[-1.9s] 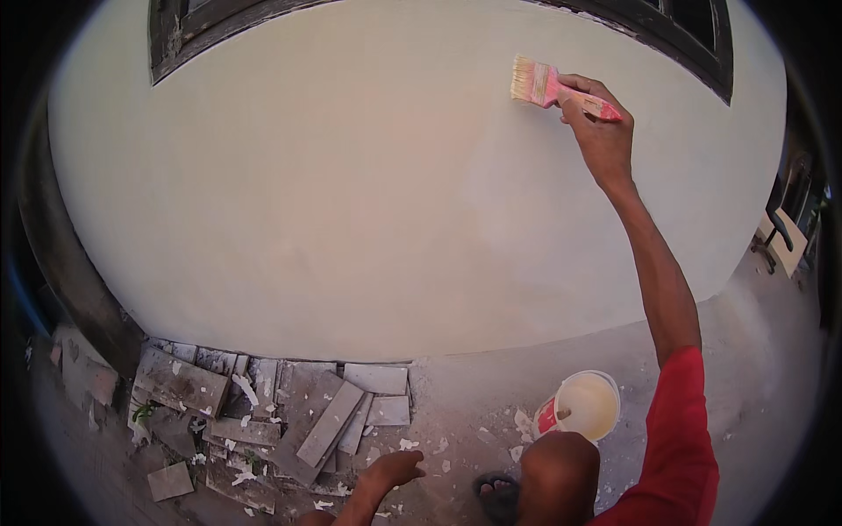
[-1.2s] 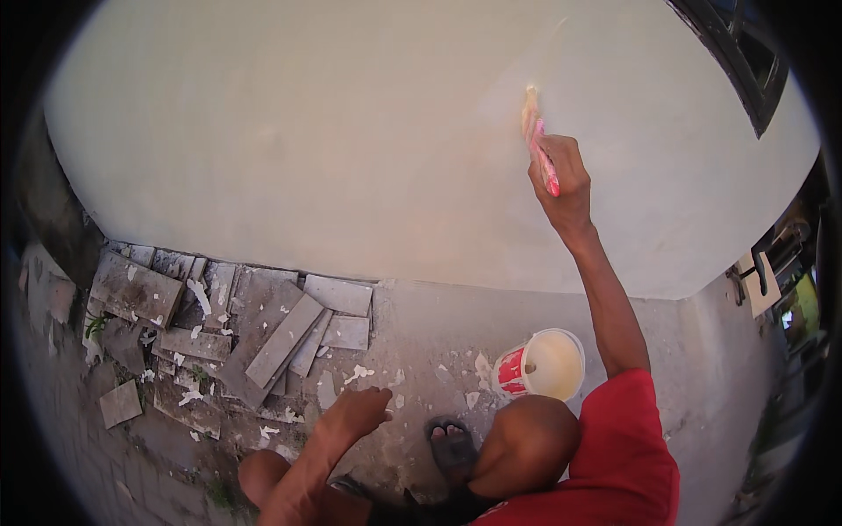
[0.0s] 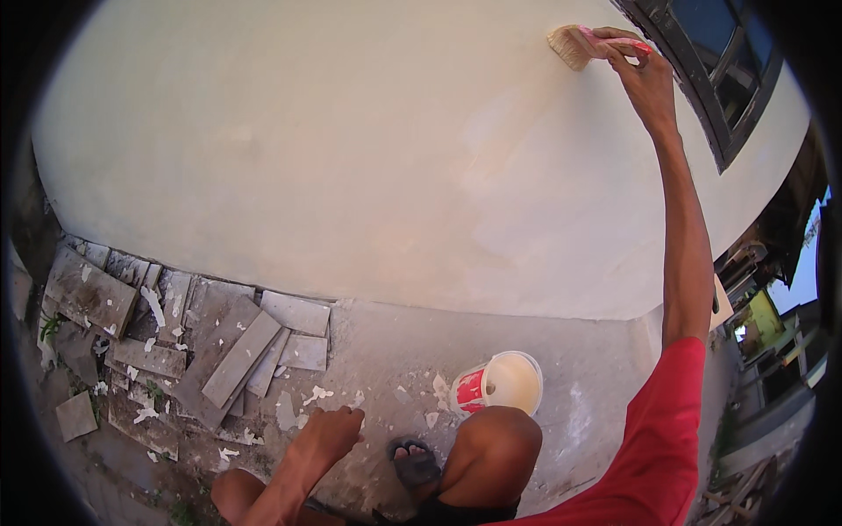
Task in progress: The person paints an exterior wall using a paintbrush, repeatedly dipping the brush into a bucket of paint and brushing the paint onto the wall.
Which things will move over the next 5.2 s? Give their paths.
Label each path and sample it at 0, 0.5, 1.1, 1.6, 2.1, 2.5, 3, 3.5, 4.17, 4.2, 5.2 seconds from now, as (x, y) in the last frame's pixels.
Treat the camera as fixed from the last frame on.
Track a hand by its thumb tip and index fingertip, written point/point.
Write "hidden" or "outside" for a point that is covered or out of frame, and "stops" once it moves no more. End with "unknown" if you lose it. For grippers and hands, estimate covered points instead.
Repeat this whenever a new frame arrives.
pink-handled paintbrush: (592, 46) (579, 56) (468, 212) (542, 62) (450, 195) (509, 98) (447, 205) (536, 71) outside outside (575, 14)
right hand: (604, 45)/(600, 40) (590, 79)/(574, 54) (477, 233)/(461, 217) (549, 67)/(545, 49) (463, 214)/(448, 201) (515, 101)/(513, 88) (462, 229)/(441, 212) (545, 74)/(542, 60) outside outside (582, 8)/(587, 3)

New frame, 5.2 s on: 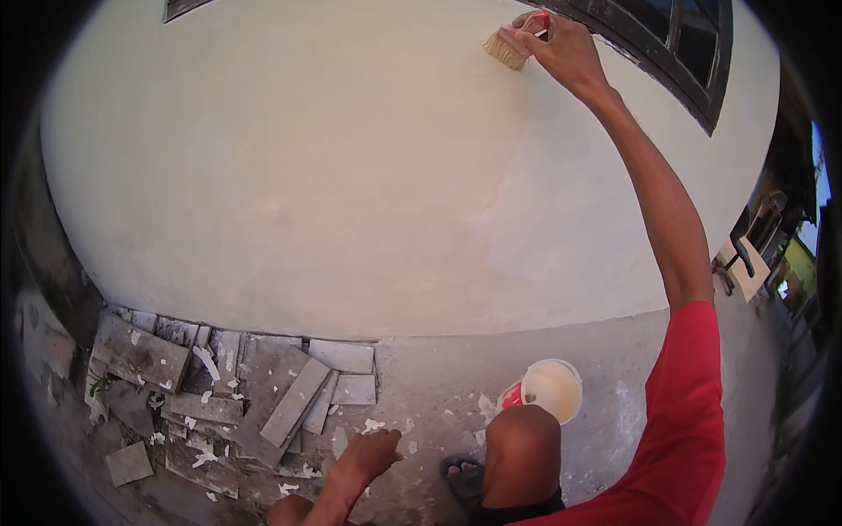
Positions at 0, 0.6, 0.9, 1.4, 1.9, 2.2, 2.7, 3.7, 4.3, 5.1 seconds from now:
pink-handled paintbrush: (517, 39) (494, 134) (538, 69) (508, 37) (484, 155) (462, 254) (535, 106) (507, 201) (477, 268) (459, 271)
right hand: (521, 32)/(524, 25) (497, 135)/(501, 130) (537, 85)/(535, 70) (515, 38)/(511, 28) (494, 175)/(479, 162) (470, 270)/(459, 263) (539, 120)/(529, 103) (514, 214)/(502, 199) (489, 278)/(478, 270) (473, 289)/(457, 279)

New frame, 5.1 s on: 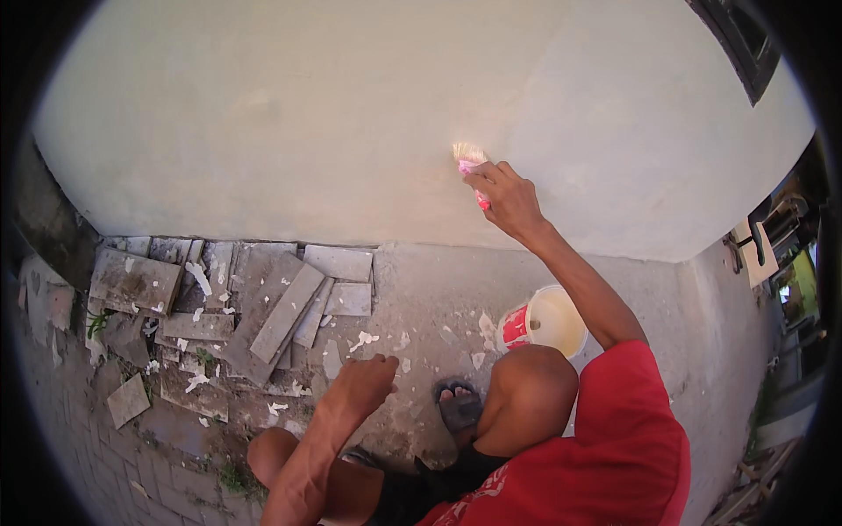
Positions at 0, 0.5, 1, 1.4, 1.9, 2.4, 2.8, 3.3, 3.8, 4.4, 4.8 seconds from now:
pink-handled paintbrush: (472, 172) (546, 37) (503, 49) (502, 57) (444, 215) (471, 180) (446, 216) (464, 187) (440, 226) (588, 298) (561, 327)
left hand: (392, 389)/(389, 369) (399, 385)/(393, 367) (399, 386)/(393, 370) (393, 389)/(389, 371) (395, 390)/(390, 371) (397, 388)/(392, 376) (398, 391)/(393, 372) (399, 392)/(394, 374) (398, 394)/(396, 370) (375, 396)/(381, 367) (354, 388)/(355, 363)
right hand: (486, 195)/(468, 181) (555, 58)/(541, 37) (510, 52)/(503, 44) (516, 73)/(497, 54) (455, 231)/(444, 224) (477, 203)/(463, 190) (450, 238)/(441, 230) (472, 205)/(460, 194) (451, 241)/(439, 233) (594, 294)/(593, 293) (565, 324)/(564, 325)

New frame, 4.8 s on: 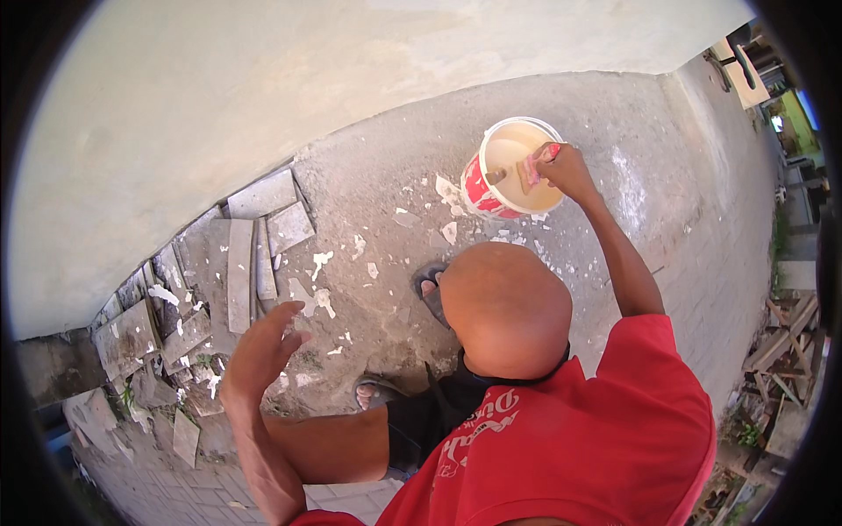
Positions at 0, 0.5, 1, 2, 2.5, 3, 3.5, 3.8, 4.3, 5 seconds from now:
pink-handled paintbrush: (535, 167) (548, 169) (565, 131) outside hidden outside hidden (374, 6) outside outside
left hand: (306, 337)/(298, 308) (294, 326)/(287, 298) (309, 322)/(301, 298) (306, 312)/(295, 287) (311, 309)/(303, 284) (312, 311)/(304, 286) (309, 312)/(301, 285) stops
right hand: (539, 162)/(538, 162) (553, 163)/(552, 157) (589, 143)/(580, 130) outside unknown

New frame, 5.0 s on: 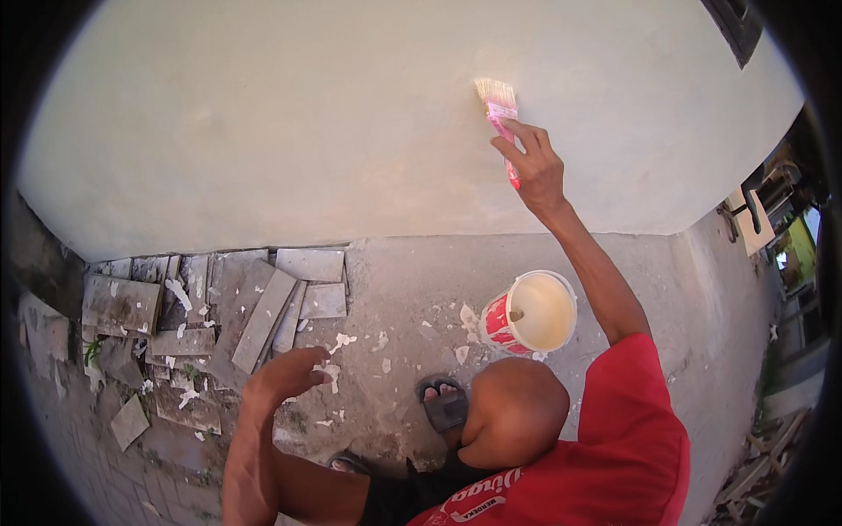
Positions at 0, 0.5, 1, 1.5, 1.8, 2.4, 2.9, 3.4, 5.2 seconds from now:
pink-handled paintbrush: (503, 126) (482, 165) (466, 201) (521, 18) (479, 105) (504, 96) (554, 14) outside outside
right hand: (512, 152)/(500, 142) (498, 181)/(485, 174) (480, 218)/(466, 212) (537, 46)/(522, 29) (492, 116)/(479, 108) (518, 119)/(504, 106) (567, 38)/(558, 17) outside outside

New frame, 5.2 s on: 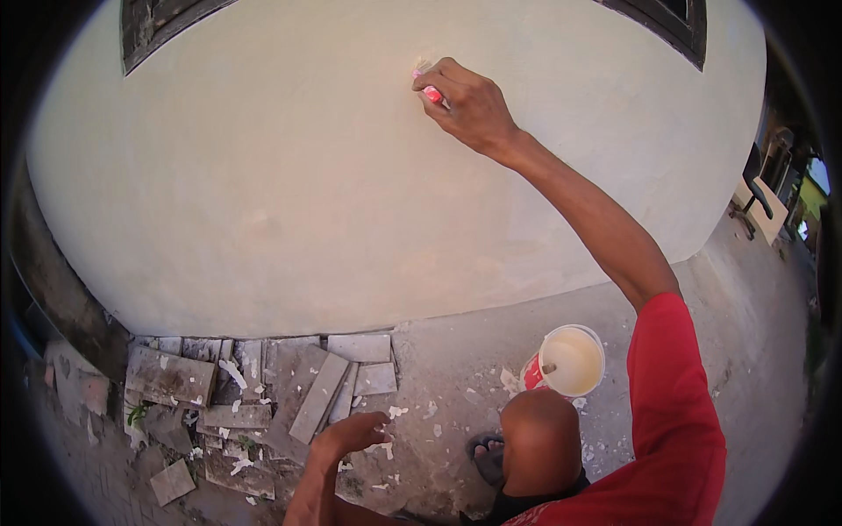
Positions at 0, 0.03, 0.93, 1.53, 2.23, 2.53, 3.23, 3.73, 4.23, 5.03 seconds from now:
pink-handled paintbrush: (425, 80) (426, 79) (486, 44) (476, 73) (473, 98) (472, 247) (494, 193) (483, 212) (476, 230) (471, 273)
right hand: (431, 91)/(433, 82) (432, 86)/(434, 77) (483, 56)/(481, 47) (497, 90)/(481, 82) (494, 123)/(475, 112) (486, 250)/(477, 244) (496, 204)/(493, 197) (492, 216)/(484, 210) (490, 245)/(477, 241) (490, 274)/(473, 270)

